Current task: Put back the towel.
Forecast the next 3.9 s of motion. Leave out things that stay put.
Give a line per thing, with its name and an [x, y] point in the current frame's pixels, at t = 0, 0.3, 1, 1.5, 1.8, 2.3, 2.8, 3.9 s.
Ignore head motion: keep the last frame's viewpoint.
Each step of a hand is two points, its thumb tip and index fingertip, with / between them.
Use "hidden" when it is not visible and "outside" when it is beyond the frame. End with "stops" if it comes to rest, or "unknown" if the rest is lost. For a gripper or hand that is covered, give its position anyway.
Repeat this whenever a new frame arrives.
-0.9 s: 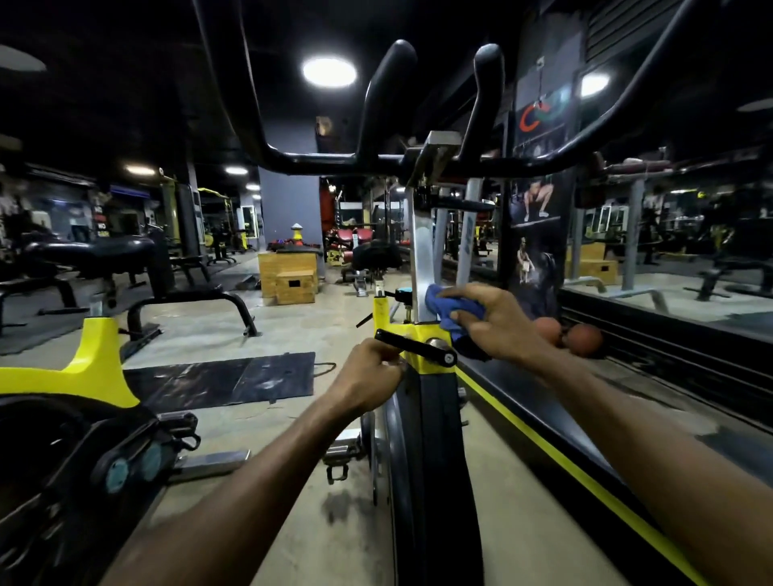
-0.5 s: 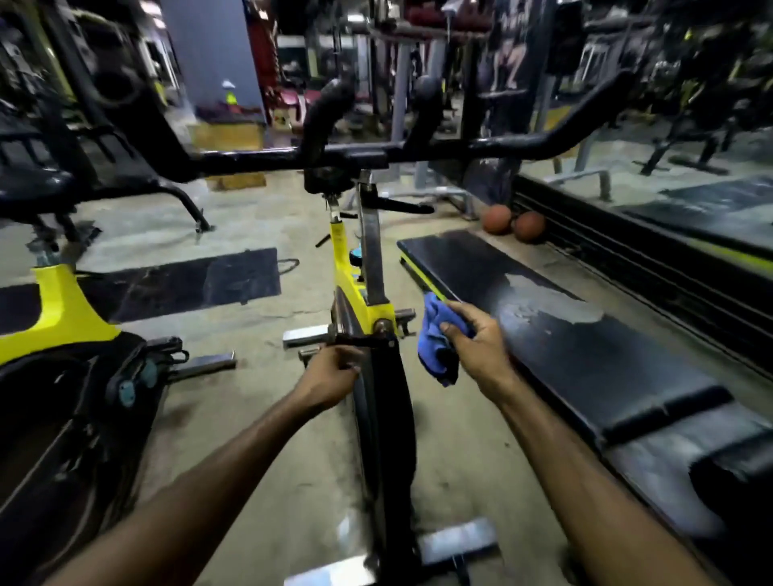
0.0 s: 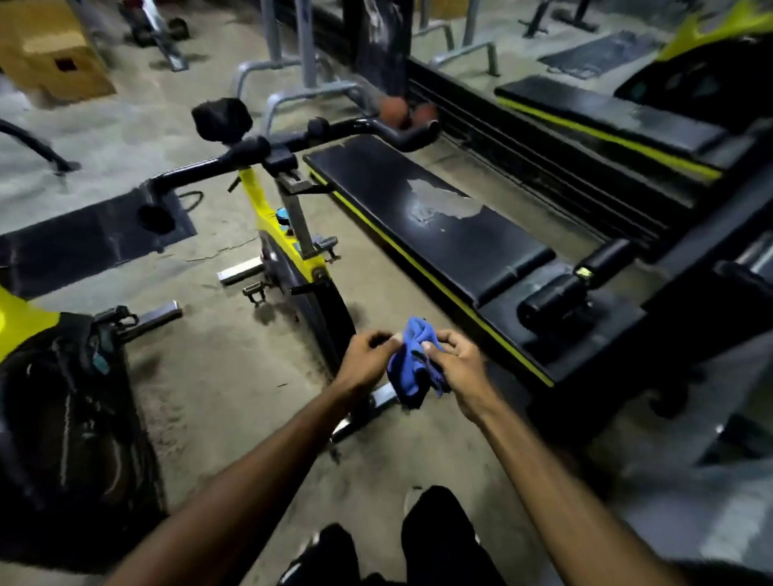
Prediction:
blue towel: [417, 361] [432, 457] [452, 527] [472, 518] [484, 506] [534, 451] [640, 377] [767, 264]
left hand: [399, 342]/[406, 347] [435, 405]/[431, 416] [471, 494]/[472, 494] [463, 507]/[480, 470] [466, 491]/[475, 474] [539, 418]/[535, 424] [636, 346]/[643, 354] [681, 261]/[686, 261]
right hand: [423, 349]/[422, 344] [439, 428]/[437, 428] [487, 517]/[505, 507] [459, 537]/[493, 493] [479, 511]/[497, 497] [549, 449]/[575, 435] [634, 373]/[654, 356] [767, 254]/outside

